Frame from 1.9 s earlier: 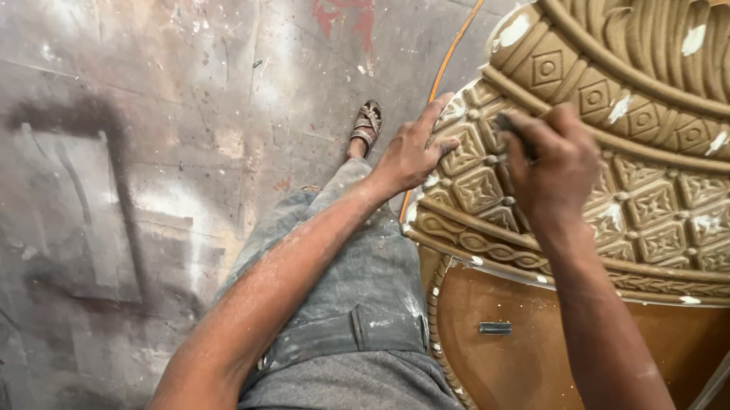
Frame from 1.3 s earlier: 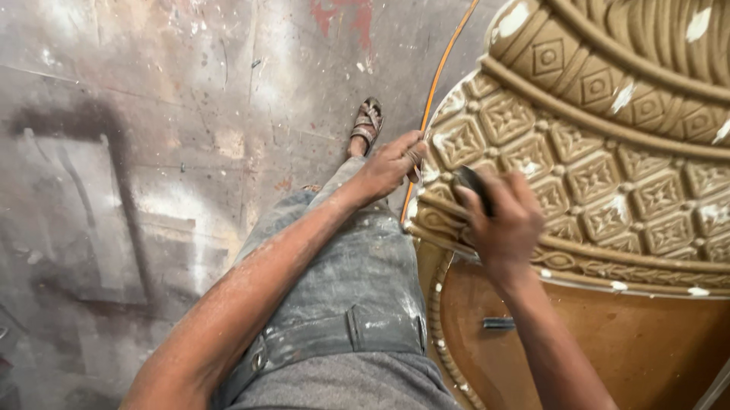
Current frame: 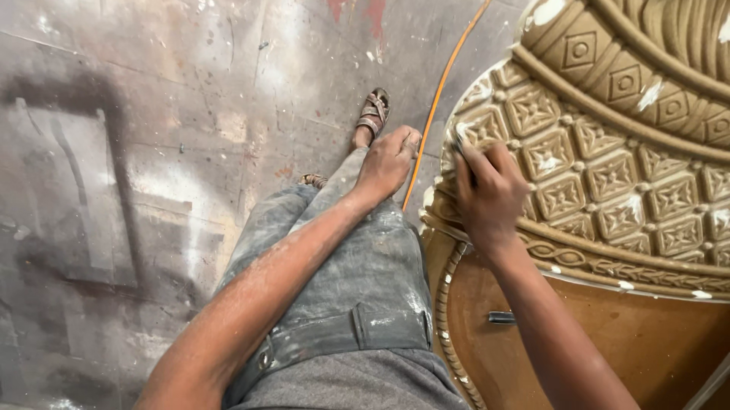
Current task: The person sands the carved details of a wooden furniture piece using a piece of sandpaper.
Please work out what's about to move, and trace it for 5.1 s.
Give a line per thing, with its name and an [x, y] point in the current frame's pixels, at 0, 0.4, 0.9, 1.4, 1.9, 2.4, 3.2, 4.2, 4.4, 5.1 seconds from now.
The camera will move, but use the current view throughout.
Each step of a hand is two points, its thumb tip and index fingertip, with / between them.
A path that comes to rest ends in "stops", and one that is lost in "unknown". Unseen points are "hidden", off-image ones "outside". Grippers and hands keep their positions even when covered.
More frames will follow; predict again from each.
folded dark gray sandpaper: [461, 146] [462, 151] [453, 123] [462, 148] [463, 160] [487, 190] [479, 193] [501, 204] [543, 179] [530, 162]
left hand: [416, 137]/[416, 139] [435, 155]/[438, 143] [432, 144]/[429, 142] [420, 146]/[417, 143] [431, 157]/[428, 151] [426, 149]/[425, 145] [434, 145]/[437, 135] [444, 142]/[450, 122] [475, 147]/[493, 114] [484, 146]/[491, 101]
right hand: [456, 155]/[462, 144] [457, 156]/[462, 143] [455, 138]/[453, 128] [459, 151]/[466, 134] [469, 170]/[471, 150] [483, 193]/[488, 180] [482, 195]/[486, 189] [512, 198]/[514, 189] [536, 176]/[545, 169] [525, 170]/[528, 167]

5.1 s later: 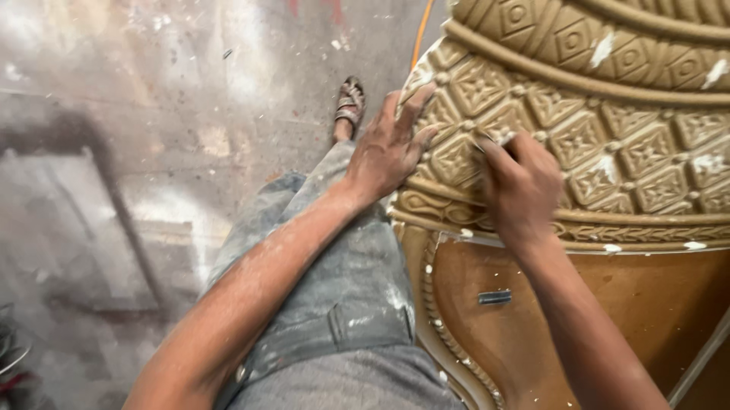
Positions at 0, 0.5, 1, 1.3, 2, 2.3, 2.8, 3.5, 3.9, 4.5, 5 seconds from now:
folded dark gray sandpaper: [481, 141] [477, 137] [485, 171] [487, 151] [486, 136] [565, 189] [506, 172] [505, 175] [571, 173] [539, 119] [527, 99]
left hand: [431, 132]/[427, 86] [429, 129]/[427, 85] [431, 135]/[426, 89] [429, 132]/[427, 87] [426, 127]/[431, 84] [425, 133]/[430, 88] [431, 130]/[436, 85] [428, 132]/[433, 87] [428, 134]/[434, 87] [453, 119]/[445, 67] [450, 118]/[443, 68]
right hand: [477, 150]/[480, 147] [478, 150]/[479, 138] [483, 166]/[484, 154] [484, 161]/[487, 156] [479, 151]/[483, 142] [545, 196]/[550, 186] [512, 186]/[516, 173] [512, 192]/[515, 172] [567, 187]/[572, 174] [535, 121]/[538, 122] [533, 112]/[532, 119]

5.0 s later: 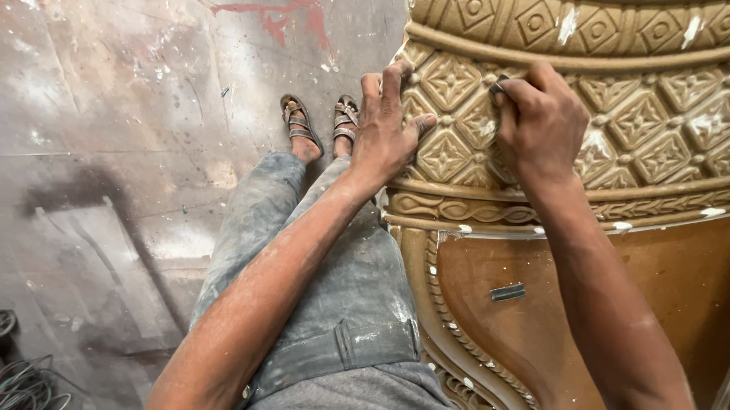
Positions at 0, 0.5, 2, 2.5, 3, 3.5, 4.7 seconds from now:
folded dark gray sandpaper: [498, 87] [513, 96] [536, 130] [559, 168] [573, 194] [577, 181] [581, 85]
left hand: [426, 117]/[409, 68] [427, 117]/[407, 68] [431, 107]/[413, 60] [483, 139]/[507, 106] [495, 157]/[518, 119] [492, 155]/[515, 121] [491, 143]/[510, 113]
right hand: [507, 98]/[508, 105] [514, 100]/[521, 97] [543, 143]/[546, 134] [561, 168]/[561, 157] [582, 204]/[579, 186] [583, 192]/[582, 179] [596, 95]/[594, 88]

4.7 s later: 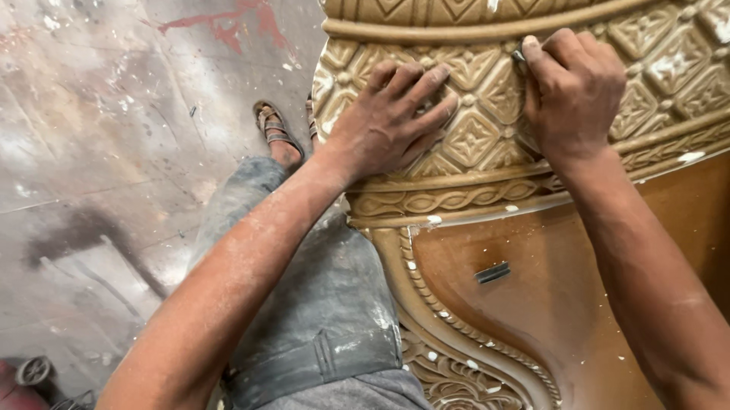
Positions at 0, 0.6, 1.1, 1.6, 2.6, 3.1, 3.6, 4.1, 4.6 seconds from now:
folded dark gray sandpaper: [519, 56] [531, 77] [525, 55] [527, 67] [578, 79] [566, 91] [587, 115] [589, 111] [580, 101]
left hand: [438, 134]/[449, 100] [426, 124]/[449, 93] [423, 127]/[449, 99] [431, 128]/[445, 97] [423, 129]/[440, 99] [429, 125]/[441, 91] [425, 120]/[441, 90] [424, 125]/[437, 94] [420, 127]/[438, 94]
right hand: [536, 64]/[533, 56] [535, 71]/[538, 72] [527, 57]/[527, 58] [539, 67]/[538, 63] [575, 86]/[585, 82] [587, 106]/[591, 105] [592, 108]/[596, 113] [584, 110]/[584, 110] [577, 99]/[579, 100]

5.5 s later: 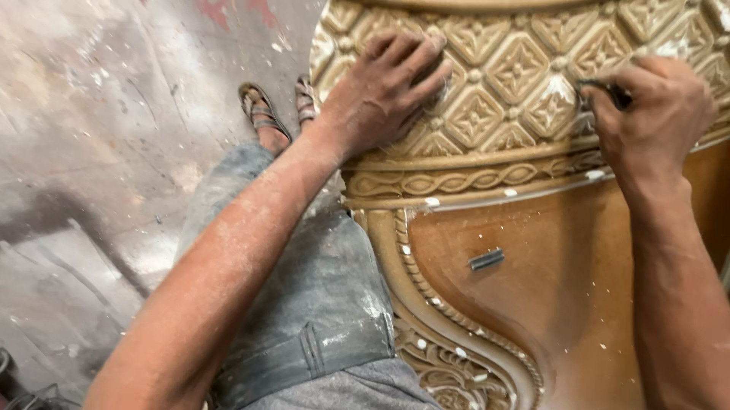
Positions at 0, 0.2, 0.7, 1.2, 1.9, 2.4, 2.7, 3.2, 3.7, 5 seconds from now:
folded dark gray sandpaper: [605, 90] [607, 93] [619, 138] [615, 132] [601, 92] [629, 124] [630, 155] [613, 133] [542, 164] [532, 40]
left hand: [431, 96]/[442, 63] [431, 96]/[442, 65] [423, 102]/[438, 70] [425, 104]/[442, 65] [421, 101]/[437, 66] [422, 104]/[440, 66] [426, 102]/[449, 63] [423, 104]/[447, 64] [449, 110]/[454, 82] [564, 48]/[559, 56]
right hand: [597, 77]/[605, 83] [605, 86]/[609, 89] [618, 126]/[630, 130] [626, 124]/[638, 128] [616, 109]/[629, 107] [628, 127]/[645, 121] [616, 168]/[638, 143] [608, 149]/[607, 142] [549, 147]/[545, 133] [470, 170]/[477, 167]

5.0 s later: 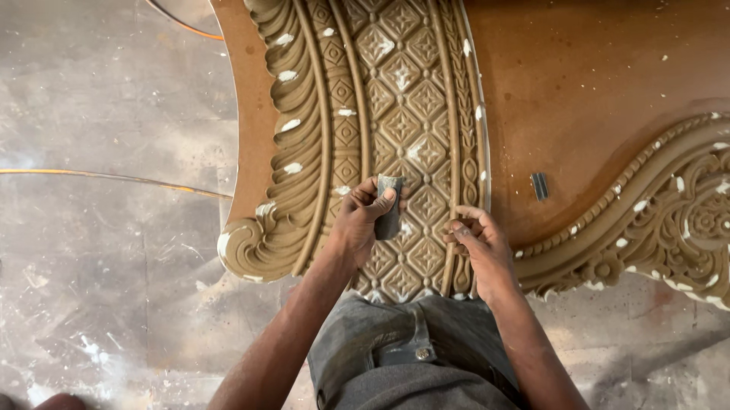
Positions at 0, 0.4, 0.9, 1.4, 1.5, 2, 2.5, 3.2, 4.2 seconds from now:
folded dark gray sandpaper: [388, 206] [389, 153] [376, 112] [382, 97] [384, 97] hidden hidden [379, 101] hidden
left hand: [394, 190]/[397, 189] [390, 152]/[390, 142] [380, 127]/[379, 118] [376, 108]/[386, 99] [380, 105]/[390, 95] [382, 122]/[384, 105] [375, 126]/[379, 108] [382, 110]/[388, 101] [409, 76]/[417, 64]
right hand: [455, 223]/[453, 211] [465, 136]/[475, 117] [459, 106]/[463, 87] [462, 83]/[464, 69] [463, 85]/[463, 70] [463, 88]/[462, 73] [463, 90]/[463, 73] [459, 89]/[461, 72] [458, 97]/[462, 76]

